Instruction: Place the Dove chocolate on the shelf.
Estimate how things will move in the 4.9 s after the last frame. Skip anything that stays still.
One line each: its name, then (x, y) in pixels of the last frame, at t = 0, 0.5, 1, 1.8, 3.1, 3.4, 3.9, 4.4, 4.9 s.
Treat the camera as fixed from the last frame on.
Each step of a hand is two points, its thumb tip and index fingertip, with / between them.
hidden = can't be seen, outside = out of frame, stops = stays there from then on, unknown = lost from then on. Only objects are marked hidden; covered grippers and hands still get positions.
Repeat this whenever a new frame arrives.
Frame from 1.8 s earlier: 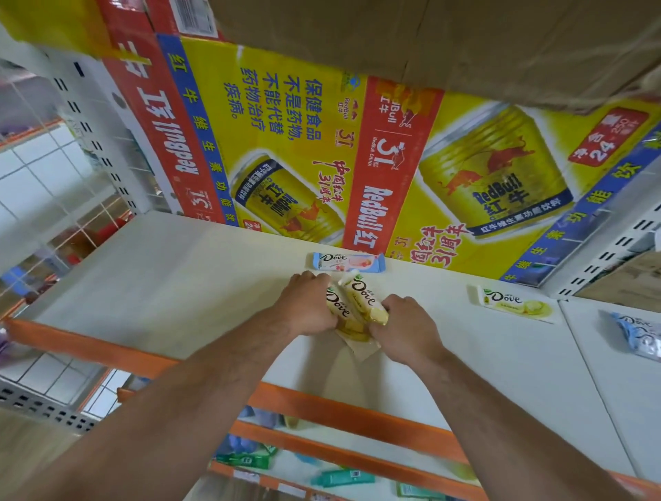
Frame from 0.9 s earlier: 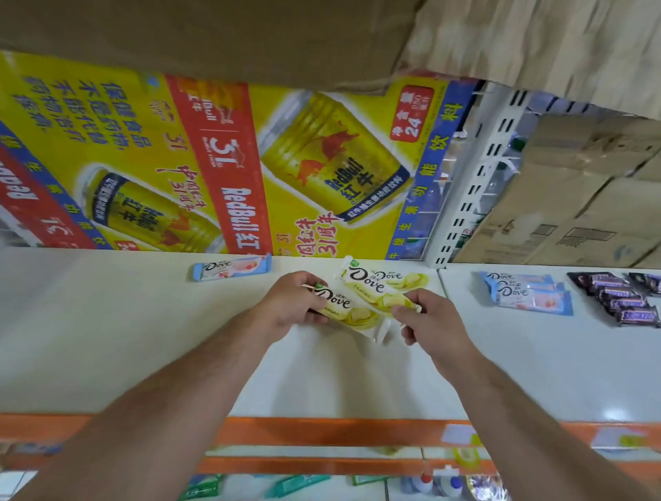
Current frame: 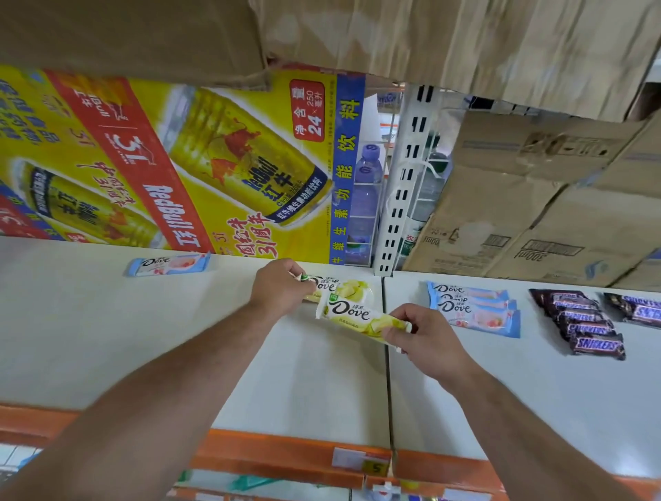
yellow Dove chocolate bar: (362, 318) (334, 319) (324, 313) (325, 303) stops
blue and pink Dove chocolate bar: (168, 265) (168, 265) (168, 265) (168, 265) (161, 265) (172, 269) (204, 303) (341, 347) (464, 375)
left hand: (315, 282)/(305, 277) (280, 314)/(272, 289) (277, 317)/(272, 290) (276, 318)/(271, 290) (101, 293)/(111, 279) (109, 287)/(119, 273) (171, 298)/(179, 267) (299, 349)/(304, 301) (406, 375)/(406, 320)
right hand: (384, 331)/(386, 331) (353, 328)/(357, 328) (339, 320)/(344, 313) (349, 306)/(360, 297) (172, 268)/(183, 251) (181, 279)/(196, 272) (219, 312)/(219, 302) (367, 362)/(368, 347) (496, 394)/(499, 379)

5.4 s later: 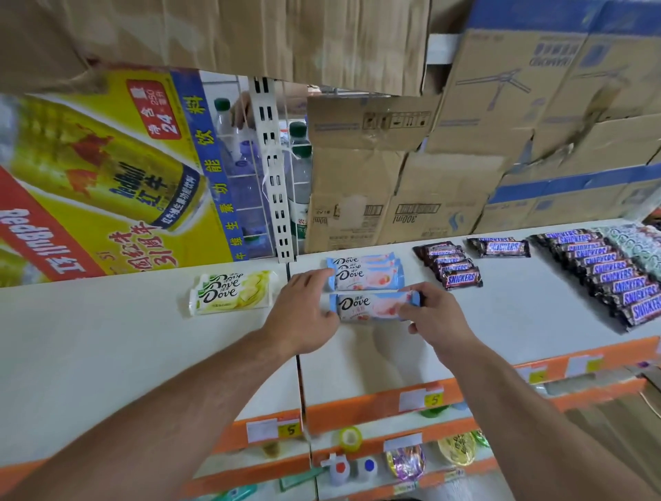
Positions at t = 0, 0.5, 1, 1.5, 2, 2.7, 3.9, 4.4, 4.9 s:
yellow Dove chocolate bar: (230, 299) (230, 299) (230, 299) (230, 299) (248, 300) (242, 297) stops
blue and pink Dove chocolate bar: (374, 306) (369, 286) (366, 286) (365, 287) (372, 289) stops
left hand: (329, 311)/(329, 271) (339, 316)/(329, 275) (345, 330)/(330, 290) (338, 329)/(325, 292) (245, 324)/(242, 286) (215, 312)/(208, 261) (207, 303)/(207, 288) stops
right hand: (396, 311)/(399, 301) (401, 284)/(398, 277) (400, 279)/(406, 272) (377, 296)/(379, 286) (277, 302)/(279, 285) (249, 304)/(262, 259) (256, 299)/(256, 285) (251, 303)/(256, 290) (256, 304)/(253, 289)

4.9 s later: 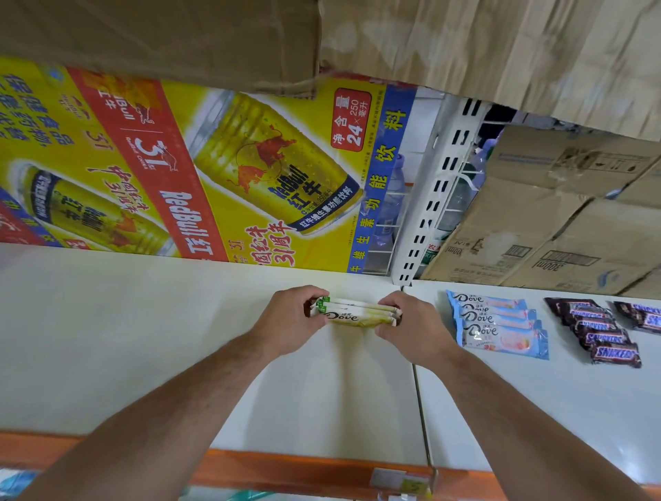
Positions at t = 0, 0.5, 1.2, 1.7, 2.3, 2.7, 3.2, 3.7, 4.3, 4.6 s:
yellow Dove chocolate bar: (354, 308) (359, 307) (357, 305) (337, 272) stops
yellow Dove chocolate bar: (354, 317) (359, 316) (357, 315) (337, 282) stops
yellow Dove chocolate bar: (354, 302) (359, 300) (357, 299) (338, 267) stops
blue and pink Dove chocolate bar: (503, 340) (503, 340) (503, 340) (503, 340) (503, 340) (503, 340) (490, 330) (492, 335) (486, 338) (488, 339)
stack of blue Dove chocolate bars: (493, 311) (493, 311) (493, 311) (493, 311) (493, 311) (493, 311) (482, 309) (488, 317) (483, 321) (485, 323)
left hand: (325, 318)/(329, 296) (331, 319)/(332, 298) (329, 316)/(330, 301) (311, 279)/(309, 265) (320, 289)/(309, 265) (392, 336)/(394, 309) (482, 341)/(465, 285) (493, 348)/(481, 315) (472, 349)/(469, 320) (472, 347)/(468, 321)
right hand: (377, 328)/(377, 312) (382, 327)/(385, 313) (382, 324)/(385, 312) (363, 285)/(363, 274) (372, 290)/(385, 274) (412, 341)/(415, 335) (499, 340)/(500, 304) (506, 352)/(507, 316) (510, 352)/(515, 329) (514, 353)/(517, 329)

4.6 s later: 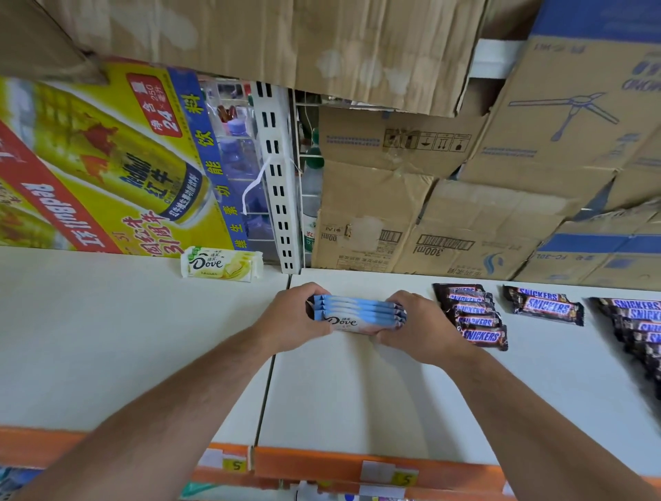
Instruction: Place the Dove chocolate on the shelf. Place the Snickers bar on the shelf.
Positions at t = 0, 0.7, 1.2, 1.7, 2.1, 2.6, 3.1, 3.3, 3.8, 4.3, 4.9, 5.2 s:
blue and pink Dove chocolate bar: (355, 323) (351, 288) stops
stack of blue Dove chocolate bars: (356, 308) (352, 275) (350, 268) stops
stack of small Snickers bars: (472, 315) (472, 315) (472, 315) (472, 315) (472, 315) (468, 313) (460, 310) (463, 314) (466, 323) (450, 294) (446, 284) (445, 285)
left hand: (332, 331)/(331, 305) (328, 288)/(323, 271) (324, 281)/(319, 268) (329, 291)/(321, 274) (383, 342)/(383, 320) (476, 348)/(455, 284) (479, 346)/(454, 279) (475, 348)/(463, 298) (489, 356)/(463, 295) (452, 315)/(445, 281) (443, 301)/(437, 268) (434, 299)/(438, 288)
right hand: (373, 336)/(384, 313) (368, 294)/(374, 279) (364, 281)/(375, 276) (382, 289)/(397, 280) (409, 356)/(413, 336) (477, 346)/(484, 293) (486, 350)/(471, 300) (487, 351)/(483, 304) (477, 351)/(470, 311) (463, 319)/(456, 291) (451, 302)/(459, 270) (460, 302)/(468, 292)

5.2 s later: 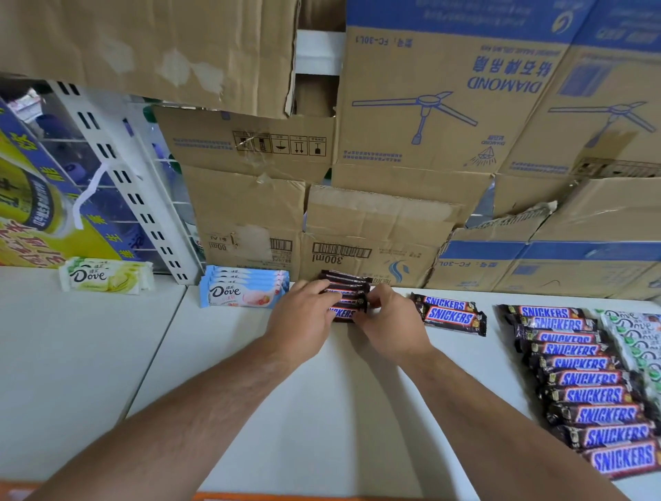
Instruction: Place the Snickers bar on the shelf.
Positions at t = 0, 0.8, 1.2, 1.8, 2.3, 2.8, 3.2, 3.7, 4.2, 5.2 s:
pair of medium Snickers bars: (449, 314) (449, 314) (449, 314) (440, 311) (426, 321) (422, 300) (422, 296) stops
left hand: (329, 311)/(336, 298) (361, 366)/(363, 344) (397, 368)/(396, 352) (436, 319)/(429, 279) (423, 326)/(420, 308) (411, 301)/(408, 288) (408, 294)/(404, 279) (412, 308)/(413, 284) (416, 316)/(411, 291) (479, 369)/(468, 337)
right hand: (357, 313)/(367, 302) (375, 360)/(384, 351) (417, 374)/(424, 356) (462, 323)/(465, 307) (445, 327)/(449, 312) (444, 306)/(441, 297) (443, 300)/(439, 285) (449, 299)/(459, 287) (448, 298)/(455, 290) (500, 384)/(492, 349)

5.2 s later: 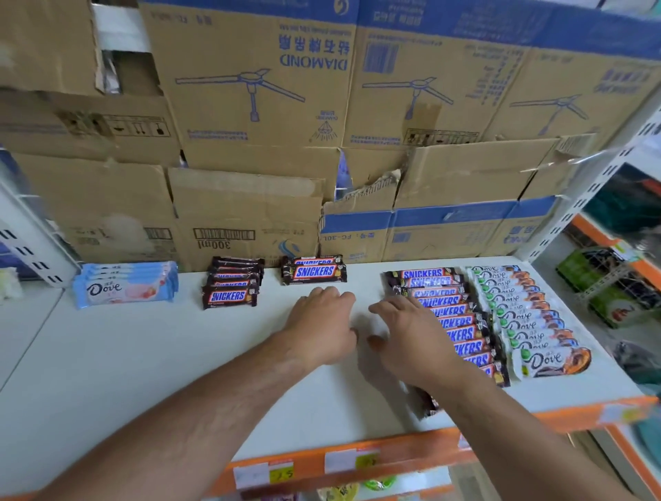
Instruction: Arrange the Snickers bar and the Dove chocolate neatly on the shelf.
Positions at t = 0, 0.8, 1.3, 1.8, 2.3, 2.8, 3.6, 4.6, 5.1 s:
row of large Snickers bars: (454, 329) (437, 333) (431, 324) (416, 316) (418, 325) (417, 326) (414, 326) (417, 318) (412, 317)
left hand: (354, 327)/(349, 302) (480, 398)/(446, 313) (462, 373)/(446, 306) (443, 356)/(410, 287) (437, 369)/(414, 275) (441, 369)/(422, 279) (409, 273)/(414, 274) (431, 362)/(416, 274) (429, 359)/(418, 273)
right hand: (370, 338)/(368, 309) (459, 297)/(448, 287) (425, 288)/(427, 278) (413, 291)/(405, 281) (442, 266)/(433, 273) (431, 334)/(422, 274) (446, 371)/(420, 275) (493, 266)/(455, 261) (442, 318)/(437, 271)

